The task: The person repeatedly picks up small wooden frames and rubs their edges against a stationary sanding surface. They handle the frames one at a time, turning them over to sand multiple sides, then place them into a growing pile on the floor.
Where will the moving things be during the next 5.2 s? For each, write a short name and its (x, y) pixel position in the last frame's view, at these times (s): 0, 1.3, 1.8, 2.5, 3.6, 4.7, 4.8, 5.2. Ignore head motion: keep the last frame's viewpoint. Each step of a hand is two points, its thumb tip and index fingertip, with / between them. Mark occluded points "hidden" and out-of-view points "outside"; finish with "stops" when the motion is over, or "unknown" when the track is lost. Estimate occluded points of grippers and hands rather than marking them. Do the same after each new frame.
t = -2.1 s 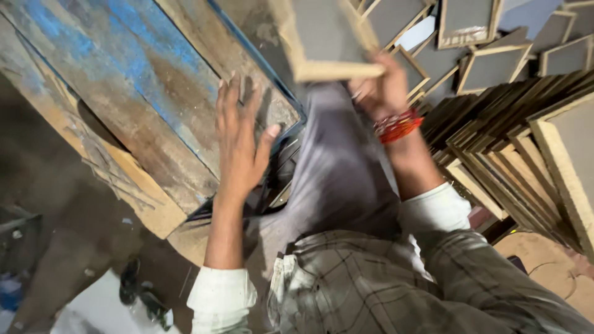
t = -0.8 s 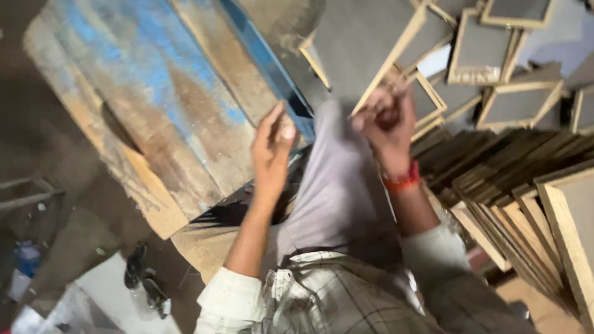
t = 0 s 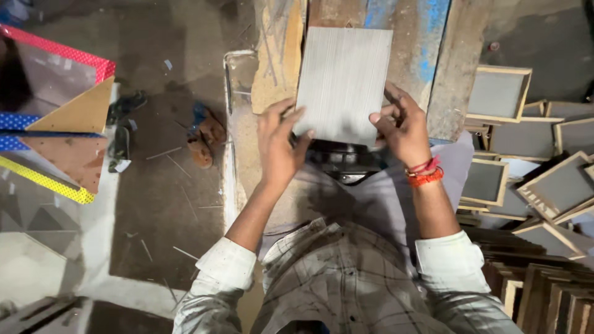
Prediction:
wooden frame with light grey wood-grain back: (343, 85) outside (498, 46) (357, 64) outside (593, 188) hidden hidden
left hand: (314, 137)/(306, 112) outside (388, 88)/(381, 78) (344, 111)/(353, 93) (379, 3)/outside (426, 105)/(427, 100) (421, 106)/(422, 100) (417, 106)/(415, 98)

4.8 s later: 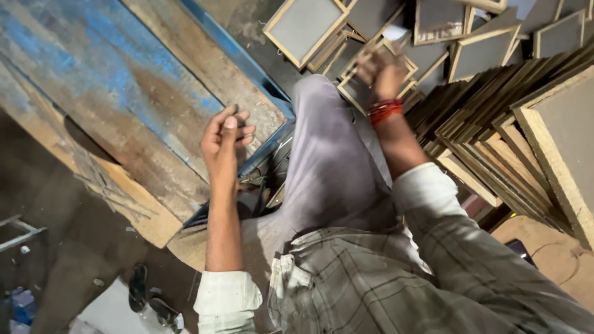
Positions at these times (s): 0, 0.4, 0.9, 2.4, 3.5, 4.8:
wooden frame with light grey wood-grain back: hidden hidden hidden (168, 166) (117, 106) (174, 130)
left hand: (229, 119)/(233, 107) (230, 120)/(228, 111) (230, 118)/(227, 111) (222, 195)/(205, 184) (139, 102)/(140, 100) (203, 170)/(190, 158)
right hand: (378, 45)/(376, 45) (350, 119)/(358, 101) (353, 87)/(354, 81) (218, 157)/(197, 131) (130, 77)/(122, 61) (222, 104)/(202, 71)

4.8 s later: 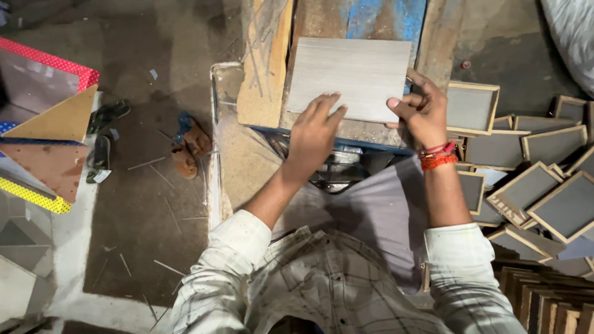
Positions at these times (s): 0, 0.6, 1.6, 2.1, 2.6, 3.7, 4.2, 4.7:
wooden frame with light grey wood-grain back: (349, 79) (338, 61) (413, 4) (500, 116) (515, 138) hidden hidden hidden
wooden frame with black marble-pattern back: hidden hidden hidden hidden hidden (521, 76) (482, 134) (338, 124)
left hand: (337, 124)/(344, 108) (317, 106)/(330, 89) (366, 64)/(374, 58) (451, 134)/(464, 120) (428, 139)/(441, 116) (414, 134)/(426, 111) (404, 148)/(403, 106) (321, 142)/(303, 116)
right hand: (391, 102)/(405, 69) (379, 84)/(394, 52) (445, 45)/(473, 19) (520, 123)/(501, 109) (541, 165)/(532, 160) (490, 104)/(501, 94) outside (366, 161)/(385, 134)

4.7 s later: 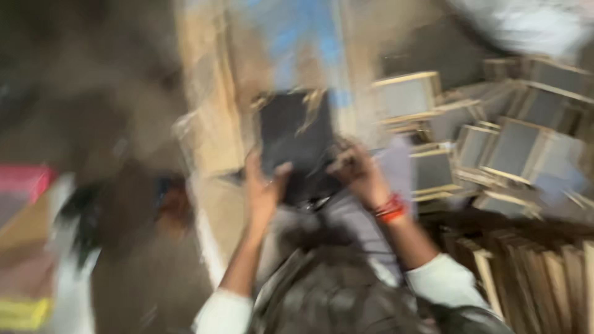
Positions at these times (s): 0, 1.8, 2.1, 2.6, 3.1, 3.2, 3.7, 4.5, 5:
wooden frame with black marble-pattern back: (295, 144) hidden (340, 46) (309, 116) (282, 105) (282, 102) (276, 72) (363, 58) (409, 87)
left hand: (285, 166)/(261, 147) (295, 76)/(292, 69) (309, 109)/(302, 96) (294, 157)/(291, 142) (283, 146)/(283, 132) (278, 144)/(281, 128) (272, 102)/(276, 88) (296, 97)/(312, 81) (381, 120)/(387, 95)

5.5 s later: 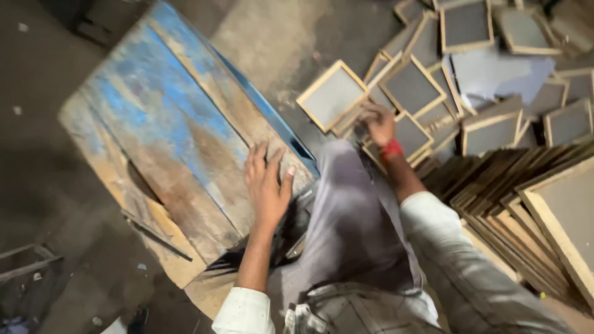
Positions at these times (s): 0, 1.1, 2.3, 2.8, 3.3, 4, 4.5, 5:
wooden frame with black marble-pattern back: hidden (321, 104) (194, 213) (182, 188) (156, 178) (230, 181) (208, 201) (194, 176)
left hand: (291, 168)/(280, 150) (281, 172)/(256, 151) (226, 258)/(217, 242) (204, 218)/(195, 200) (182, 182)/(172, 175) (215, 245)/(194, 239) (226, 235)/(215, 222) (209, 211)/(202, 192)
right hand: (361, 106)/(359, 95) (354, 108)/(375, 80) (241, 212)/(227, 187) (217, 176)/(203, 156) unknown

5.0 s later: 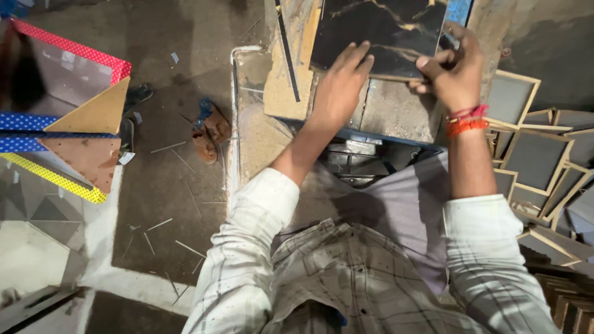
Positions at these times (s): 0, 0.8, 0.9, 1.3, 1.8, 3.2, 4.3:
wooden frame with black marble-pattern back: (381, 32) (408, 16) (409, 20) (386, 15) (415, 8) hidden hidden
left hand: (354, 77)/(370, 55) (402, 78)/(407, 52) (409, 90)/(407, 64) (398, 90)/(385, 49) (399, 65)/(390, 41) (473, 112)/(478, 101) (516, 96)/(532, 51)
right hand: (422, 60)/(446, 22) (457, 18)/outside (455, 33)/(478, 2) (431, 25)/outside (460, 26)/outside unknown

